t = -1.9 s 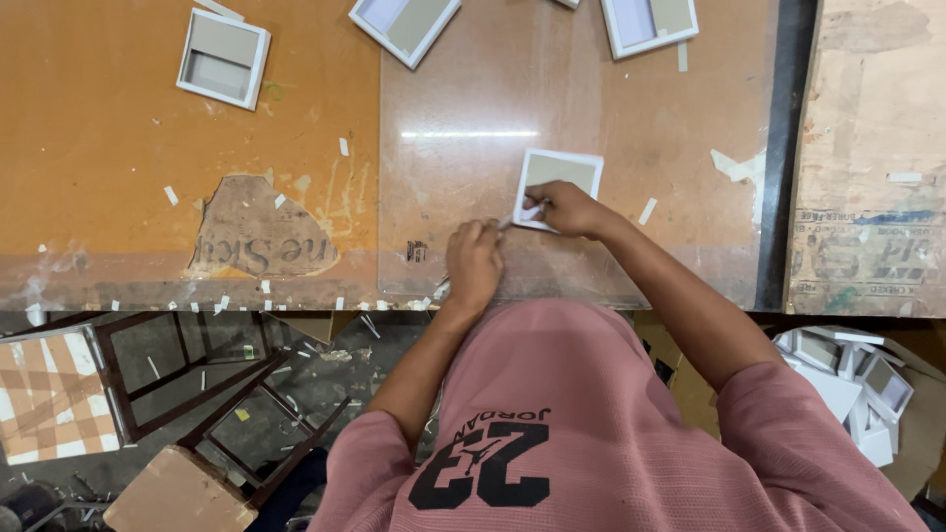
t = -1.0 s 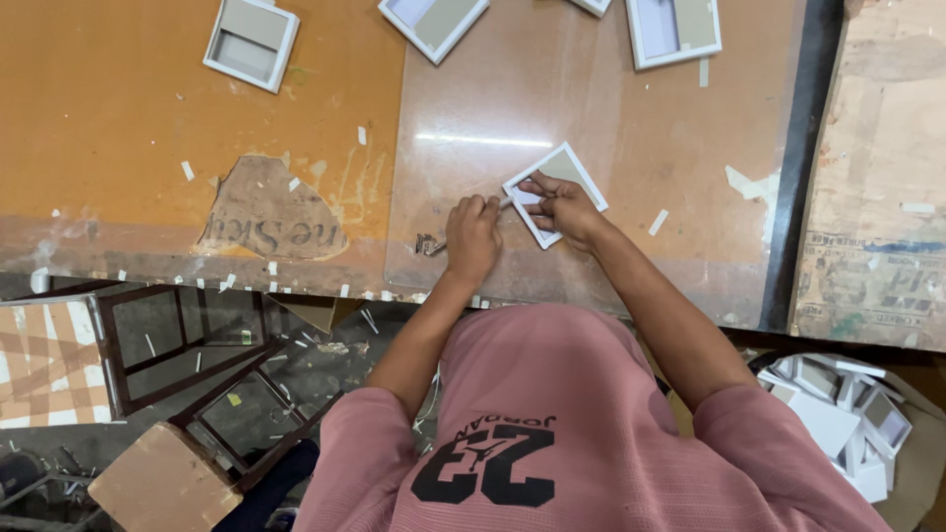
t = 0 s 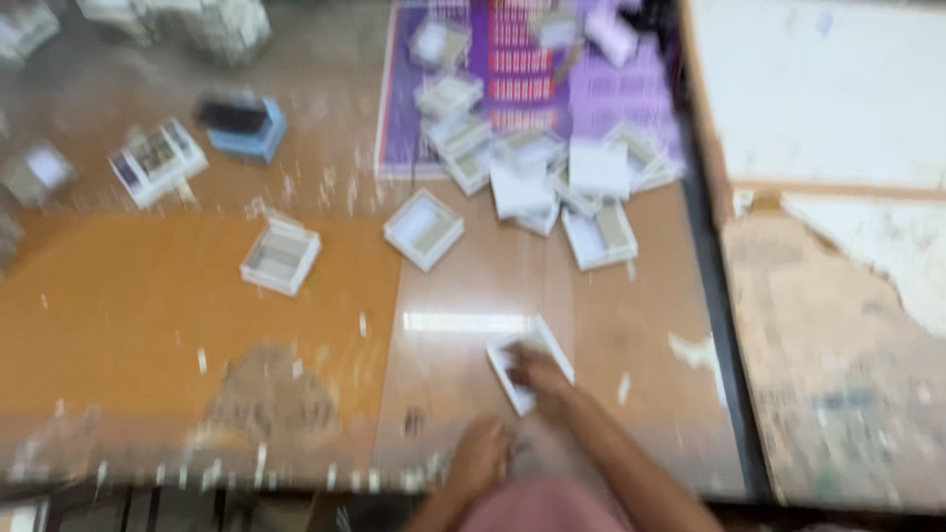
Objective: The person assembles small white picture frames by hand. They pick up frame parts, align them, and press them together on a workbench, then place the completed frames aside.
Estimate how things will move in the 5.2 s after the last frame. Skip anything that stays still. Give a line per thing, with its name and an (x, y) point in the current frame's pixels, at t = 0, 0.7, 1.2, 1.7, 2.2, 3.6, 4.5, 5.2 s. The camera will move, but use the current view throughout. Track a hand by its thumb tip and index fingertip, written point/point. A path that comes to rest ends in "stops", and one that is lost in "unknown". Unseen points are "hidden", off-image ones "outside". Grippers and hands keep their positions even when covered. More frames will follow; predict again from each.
small white square frame: (531, 364) (540, 396) (545, 399) (544, 397) (548, 414) (540, 373) (547, 403) (547, 386)
flat hand smoothing tool: (473, 396) (501, 396) (515, 398) (520, 396) (519, 365) (537, 375) (538, 360) (527, 335)
left hand: (505, 445)/(510, 437) (502, 399)/(502, 395) (519, 398)/(521, 387) (522, 401)/(524, 389) (540, 366)/(527, 366) (532, 385)/(535, 367) (532, 363)/(539, 344) (520, 346)/(527, 326)
right hand: (511, 361)/(503, 347) (541, 367)/(532, 371) (543, 362)/(533, 371) (542, 359)/(531, 369) (534, 374)/(525, 395) (544, 416)/(539, 390) (550, 421)/(545, 384) (525, 431)/(534, 374)

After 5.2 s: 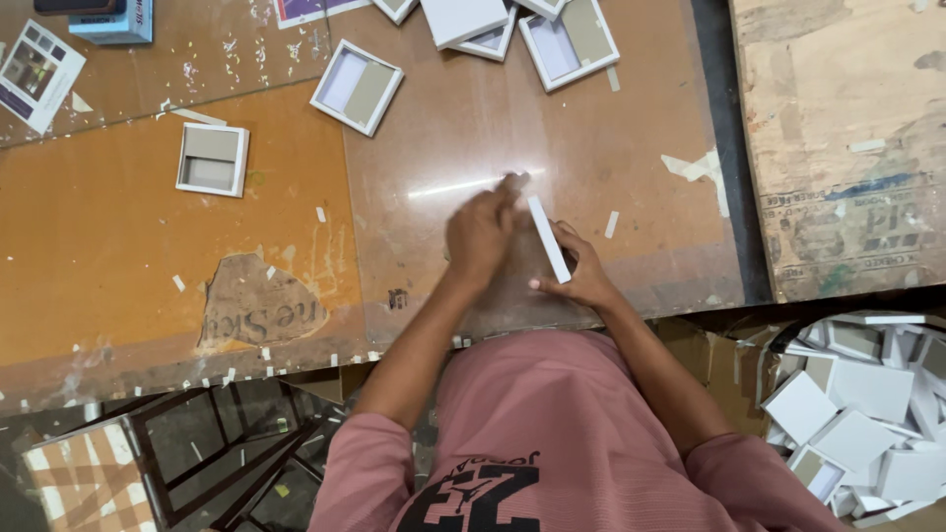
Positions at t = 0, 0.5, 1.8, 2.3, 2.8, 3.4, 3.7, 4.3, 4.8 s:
small white square frame: (550, 239) (543, 263) (551, 234) (549, 232) (549, 255) (534, 231) (527, 231) (532, 251) (522, 236)
flat hand smoothing tool: (514, 189) (494, 181) (511, 154) (501, 161) (540, 249) (497, 165) (521, 237) (458, 196) (471, 207)
left hand: (508, 205)/(513, 179) (496, 198)/(503, 174) (518, 173)/(519, 143) (504, 172)/(501, 153) (550, 247)/(546, 221) (498, 178)/(501, 156) (512, 253)/(523, 233) (453, 202)/(455, 188) (505, 196)/(513, 185)
right hand: (530, 292)/(535, 229) (544, 289)/(529, 244) (570, 267)/(562, 262) (568, 258)/(558, 249) (593, 257)/(558, 242) (552, 272)/(541, 248) (548, 277)/(538, 253) (562, 254)/(545, 255) (530, 277)/(540, 191)

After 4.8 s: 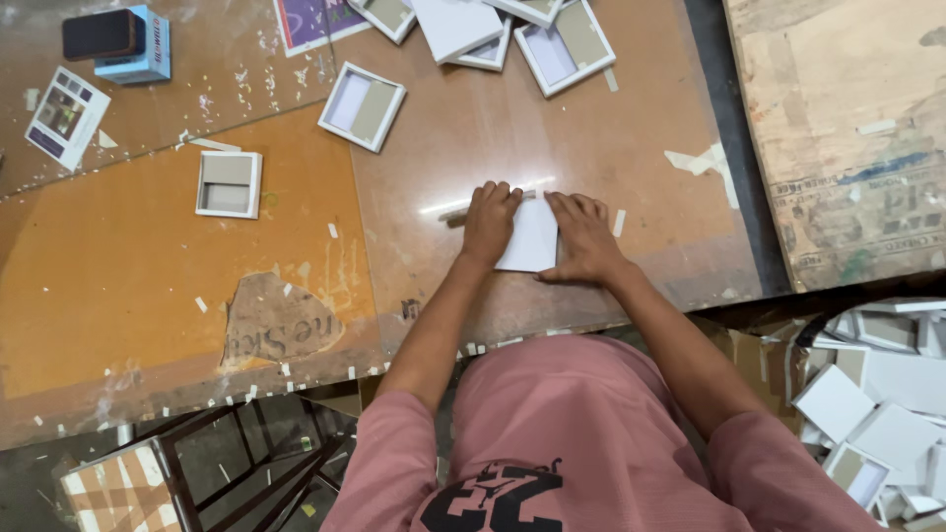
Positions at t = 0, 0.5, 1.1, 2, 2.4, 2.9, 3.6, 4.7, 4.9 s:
small white square frame: (528, 235) (513, 233) (509, 242) (826, 382) stops
small white square frame: (565, 46) (565, 46) (565, 46) (565, 46) (564, 55) (494, 230) (487, 254) (530, 251) (525, 250)
flat hand smoothing tool: (480, 211) (491, 235) (503, 262) (449, 320) (456, 326) (464, 228) hidden (533, 246) (539, 257)
left hand: (513, 199)/(520, 188) (498, 247)/(497, 250) (537, 273)/(543, 265) (475, 324)/(479, 305) (483, 320)/(482, 307) (459, 230)/(456, 214) (512, 275)/(518, 245) (529, 254)/(526, 233) (535, 269)/(539, 248)
right hand: (542, 278)/(547, 191) (544, 283)/(554, 197) (537, 289)/(530, 215) (762, 252)/(835, 242) (535, 118)/(549, 78) (495, 245)/(486, 223) (520, 288)/(507, 235) (551, 266)/(550, 273) (552, 288)/(546, 272)

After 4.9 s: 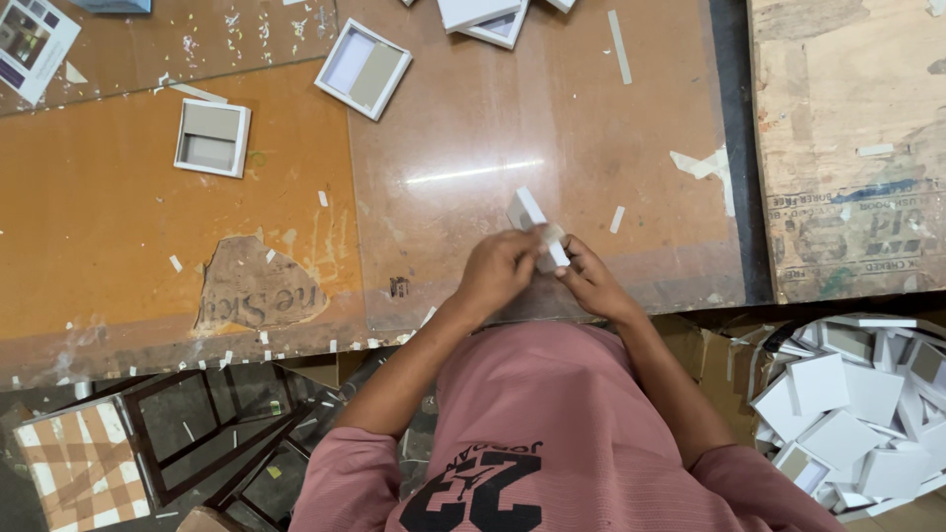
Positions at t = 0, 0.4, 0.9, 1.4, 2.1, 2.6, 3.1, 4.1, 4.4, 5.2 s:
small white square frame: (538, 229) (537, 228) (521, 234) (529, 226) (527, 238) (527, 245) (532, 240) (524, 248) (513, 217) (511, 237)
flat hand smoothing tool: (547, 236) (514, 182) (516, 209) (518, 236) (506, 181) (453, 164) (545, 266) (486, 209) (517, 247) (497, 204)
left hand: (542, 249)/(547, 228) (508, 192)/(518, 167) (508, 241)/(520, 212) (509, 248)/(516, 225) (492, 196)/(501, 167) (453, 181)/(451, 160) (531, 277)/(544, 256) (486, 213)/(490, 193) (512, 259)/(513, 248) (496, 221)/(510, 199)
right hand: (553, 269)/(547, 252) (560, 245)/(540, 245) (546, 261)/(531, 257) (525, 288)/(524, 263) (560, 258)/(542, 257) (539, 280)/(538, 262) (523, 303)/(532, 236) (518, 295)/(533, 278) (520, 281)/(517, 260) (526, 266)/(526, 265)

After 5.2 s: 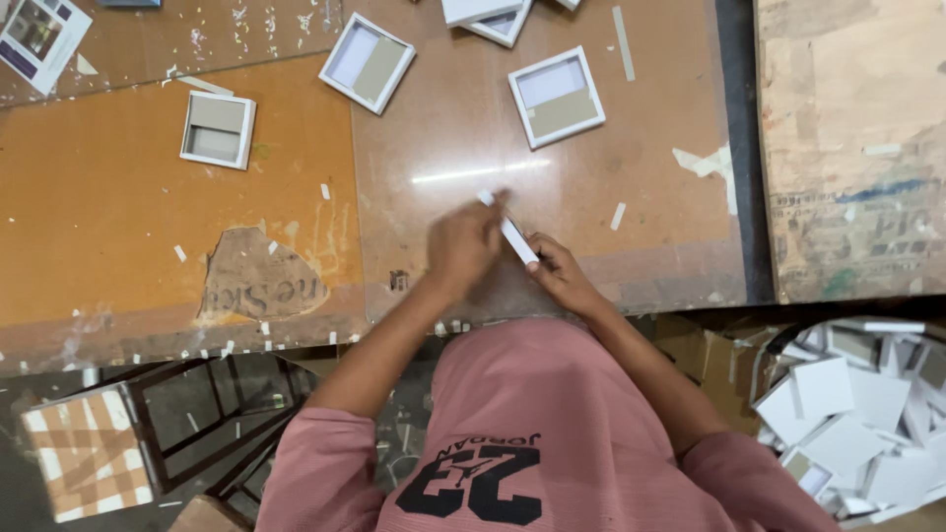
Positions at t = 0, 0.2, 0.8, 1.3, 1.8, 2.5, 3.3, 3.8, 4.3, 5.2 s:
small white square frame: (511, 232) (510, 243) (549, 215) (545, 223) (538, 225) (536, 225) (523, 252) (522, 256) (523, 257) (576, 226)
flat hand smoothing tool: (498, 199) (525, 266) (485, 245) (457, 231) (453, 223) (483, 298) (477, 238) (475, 295) (480, 233) (523, 214)
left hand: (497, 216)/(510, 194) (511, 274)/(519, 255) (496, 248)/(498, 250) (486, 213)/(493, 214) (480, 214)/(486, 198) (495, 307)/(509, 294) (477, 245)/(481, 229) (491, 294)/(502, 284) (491, 251)/(505, 245) (556, 218)/(566, 204)
right hand: (527, 262)/(527, 260) (531, 278)/(526, 269) (528, 260)/(528, 253) (532, 270)/(528, 263) (532, 275)/(527, 270) (521, 284)/(526, 271) (550, 295)/(556, 286) (553, 294)/(558, 288) (555, 293)/(560, 283) (572, 274)/(600, 210)

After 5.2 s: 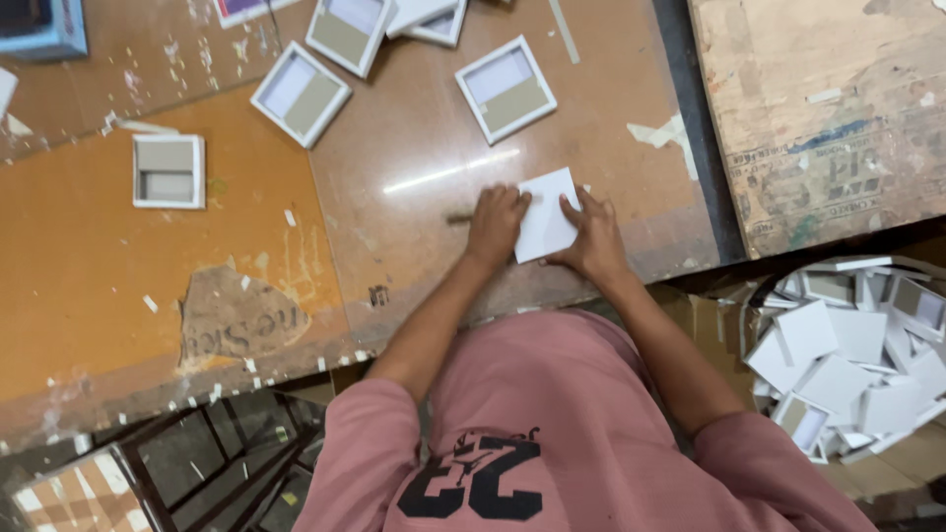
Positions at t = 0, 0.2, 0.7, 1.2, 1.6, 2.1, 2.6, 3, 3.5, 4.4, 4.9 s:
small white square frame: (542, 216) (538, 210) (526, 214) (501, 248) (539, 240) (822, 296) hidden hidden hidden hidden hidden
small white square frame: (506, 90) (506, 90) (506, 90) (506, 90) (506, 90) (506, 90) (522, 94) (500, 192) (493, 210) (484, 248) (481, 241)
flat hand smoothing tool: (488, 211) (499, 270) (514, 202) (520, 290) (492, 294) (460, 298) (438, 312) (428, 266) (451, 302) (436, 206) (401, 281)
left hand: (521, 211)/(529, 195) (521, 275)/(533, 265) (545, 210)/(555, 199) (531, 291)/(541, 282) (490, 322)/(500, 311) (469, 310)/(476, 288) (465, 306)/(464, 292) (445, 255)/(442, 238) (462, 297)/(468, 282) (466, 221)/(479, 208) (419, 290)/(422, 279)
right hand: (545, 264)/(564, 197) (544, 260)/(565, 196) (547, 242)/(578, 212) (519, 230)/(506, 207) (487, 262)/(494, 219) (772, 319)/(822, 264) (503, 143)/(541, 73) (497, 240)/(507, 196) (488, 248)/(492, 214) (516, 275)/(501, 277) (504, 284)/(486, 276)

